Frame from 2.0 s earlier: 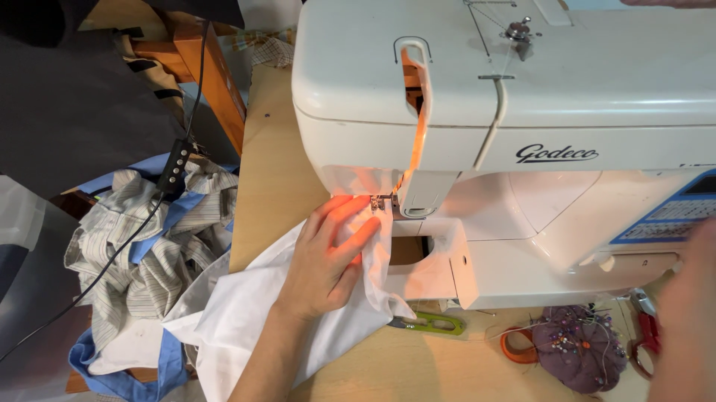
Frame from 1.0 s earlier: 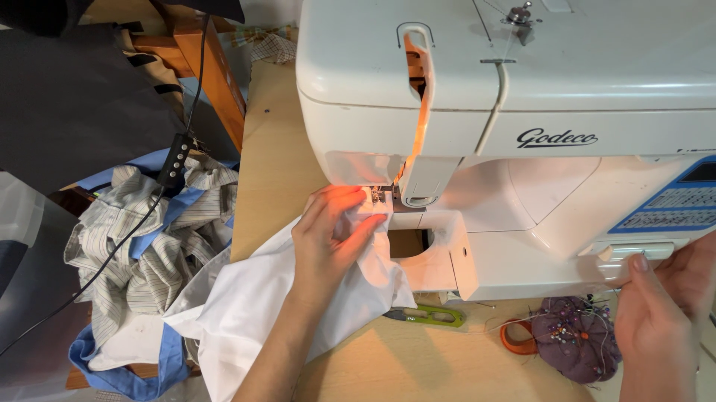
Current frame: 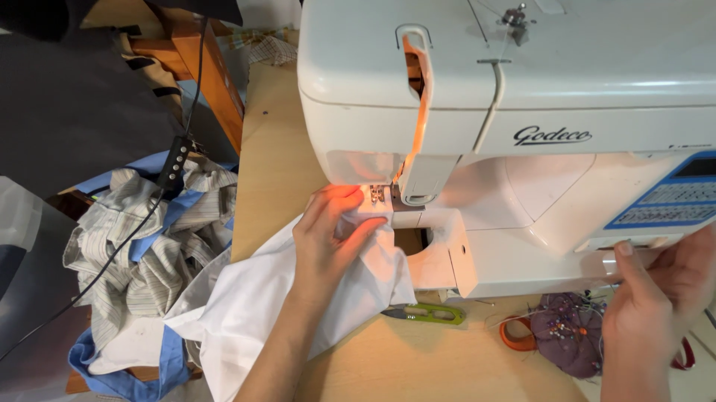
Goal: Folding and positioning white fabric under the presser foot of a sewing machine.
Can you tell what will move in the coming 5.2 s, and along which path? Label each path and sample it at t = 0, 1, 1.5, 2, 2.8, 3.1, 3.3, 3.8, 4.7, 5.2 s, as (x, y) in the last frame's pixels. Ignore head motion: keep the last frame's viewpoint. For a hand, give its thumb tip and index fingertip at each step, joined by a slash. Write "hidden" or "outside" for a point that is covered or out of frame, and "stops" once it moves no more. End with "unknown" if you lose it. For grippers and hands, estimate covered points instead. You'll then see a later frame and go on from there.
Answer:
left hand: (382, 223)/(357, 203) (379, 225)/(360, 202) (378, 226)/(362, 198) (376, 226)/(361, 197) (364, 219)/(361, 196) (362, 216)/(362, 206) (368, 219)/(361, 210) (371, 228)/(375, 214) (370, 236)/(373, 222) (369, 233)/(372, 222)
right hand: (618, 249)/(684, 199) (532, 260)/(564, 246) (459, 247)/(467, 217) (456, 245)/(467, 213) (367, 273)/(383, 273) (401, 262)/(409, 271) (395, 266)/(405, 276) (451, 126)/(430, 120) (425, 158)/(423, 145) (418, 152)/(418, 143)

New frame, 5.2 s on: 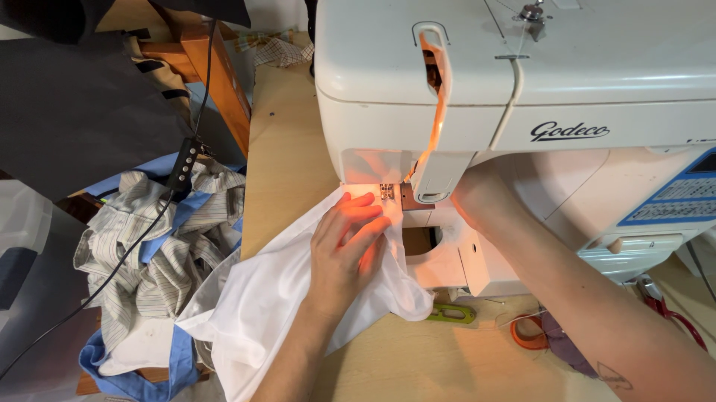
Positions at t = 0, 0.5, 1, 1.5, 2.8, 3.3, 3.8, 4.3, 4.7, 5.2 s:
white fabric: (293, 296) (295, 297) (296, 302) (291, 313) (298, 312) (297, 310) stops
left hand: (380, 230)/(383, 219) (380, 232)/(383, 222) (390, 238)/(380, 224) (404, 249)/(374, 246) (401, 255)/(396, 248) (410, 259)/(385, 258) (406, 256)/(394, 261) (396, 250)/(400, 257) (387, 250)/(397, 262) (402, 253)/(394, 264)
right hand: (427, 149)/(427, 140) (422, 182)/(414, 188) (390, 289)/(411, 280) (402, 309)/(413, 318) (382, 343)/(394, 329) (382, 345)/(393, 303) (383, 344)/(395, 301) (387, 339)/(403, 332) (407, 239)/(424, 228) (414, 233)/(427, 226)

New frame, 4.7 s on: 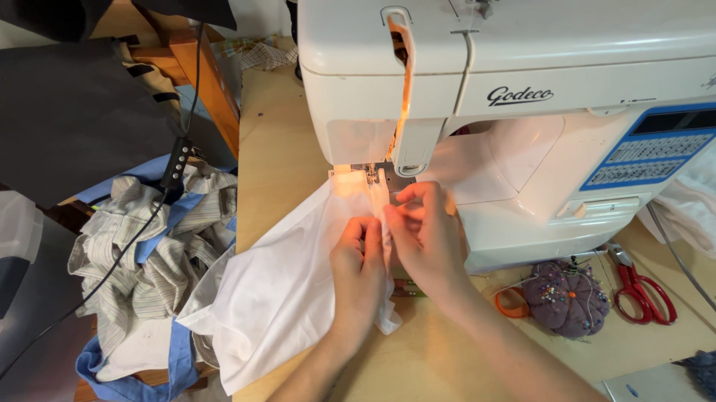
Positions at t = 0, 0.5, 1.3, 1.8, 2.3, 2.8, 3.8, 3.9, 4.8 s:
left hand: (375, 225)/(385, 237) (390, 227)/(383, 239) (395, 223)/(386, 235) (405, 242)/(383, 248) (390, 242)/(386, 248) (386, 246)/(393, 250) (382, 249)/(384, 255) (383, 250)/(385, 257) (393, 249)/(391, 250)
right hand: (393, 214)/(408, 203) (399, 209)/(411, 203) (399, 217)/(410, 206) (412, 215)/(408, 207) (410, 216)/(406, 208) (400, 220)/(403, 207) (413, 212)/(408, 204) (418, 208)/(414, 199) (405, 218)/(405, 204)

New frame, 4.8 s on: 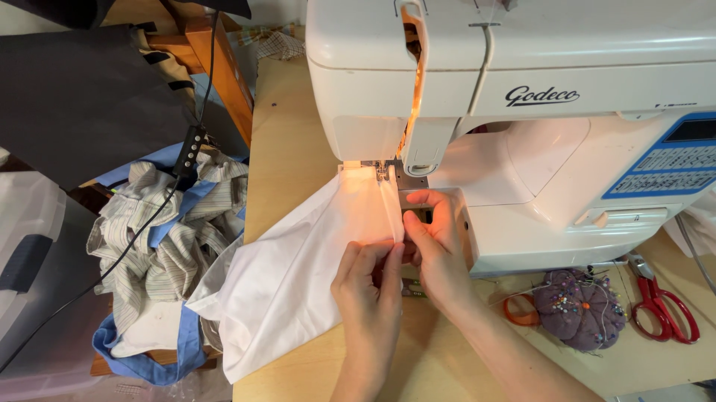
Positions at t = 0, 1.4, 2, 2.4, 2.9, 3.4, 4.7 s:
white fabric: (302, 275) (295, 266) (291, 264) (291, 262) (292, 257) (297, 251) (290, 247)
left hand: (398, 249)/(396, 249) (364, 201)/(363, 169) (363, 206)/(363, 169) (363, 205)/(361, 167) (355, 193)/(358, 160) (352, 176)/(365, 156) (367, 216)/(373, 192)
right hand: (412, 216)/(414, 201) (387, 232)/(395, 230) (384, 231)/(394, 229) (384, 230)/(396, 229) (386, 221)/(397, 220) (384, 215)/(398, 217) (373, 266)/(385, 250)

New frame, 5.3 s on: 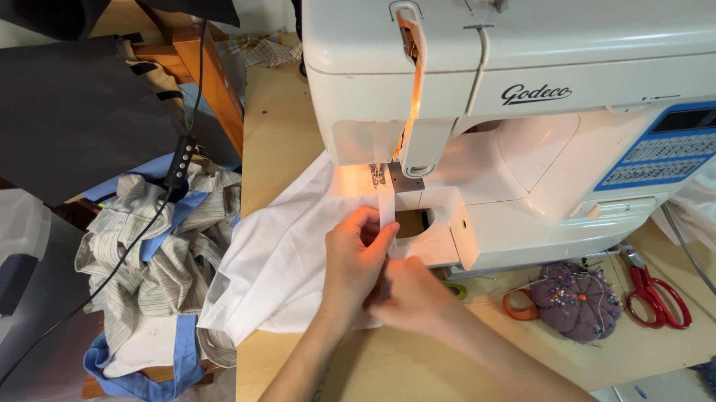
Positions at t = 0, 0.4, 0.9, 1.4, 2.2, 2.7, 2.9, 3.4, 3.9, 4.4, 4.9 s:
left hand: (394, 223)/(390, 226) (389, 233)/(390, 231) (390, 237)/(372, 234) (374, 259)/(381, 238) (381, 234)/(372, 239) (400, 248)/(390, 254) (399, 246)/(397, 242) (394, 247)/(395, 255) (397, 259)/(388, 273) (383, 255)/(379, 264) (367, 183)/(375, 171)
right hand: (372, 302)/(374, 297) (396, 220)/(410, 203) (397, 226)/(387, 216) (395, 230)/(390, 221) (405, 227)/(399, 219) (404, 219)/(405, 210) (401, 225)/(408, 214) (393, 232)/(385, 223) (391, 235)/(384, 224) stops

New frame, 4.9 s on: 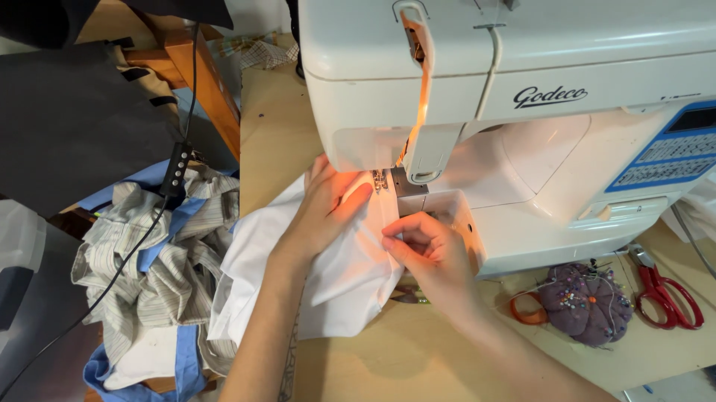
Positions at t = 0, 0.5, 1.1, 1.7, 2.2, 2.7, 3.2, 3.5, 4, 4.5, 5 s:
white fabric: (308, 266) (309, 261) (311, 260) (313, 255) (310, 254) (299, 246) (299, 253) (301, 253) (299, 253) (302, 254) (306, 261)
left hand: (367, 191)/(375, 177) (363, 200)/(370, 173) (364, 199)/(370, 179) (357, 181)/(364, 165) (358, 172)/(362, 153) (397, 271)/(383, 257) (362, 275)/(367, 249) (384, 258)/(374, 249) (395, 260)/(372, 259) (369, 280)/(370, 266) (375, 267)/(372, 260)
right hand: (389, 245)/(388, 236) (393, 240)/(394, 234) (389, 239)/(389, 233) (390, 228)/(390, 223) (389, 221)/(389, 217) (391, 223)/(391, 216) (395, 227)/(394, 219) (394, 227)/(391, 219) (404, 223)/(404, 218) (401, 230)/(402, 217) (400, 230)/(395, 226)

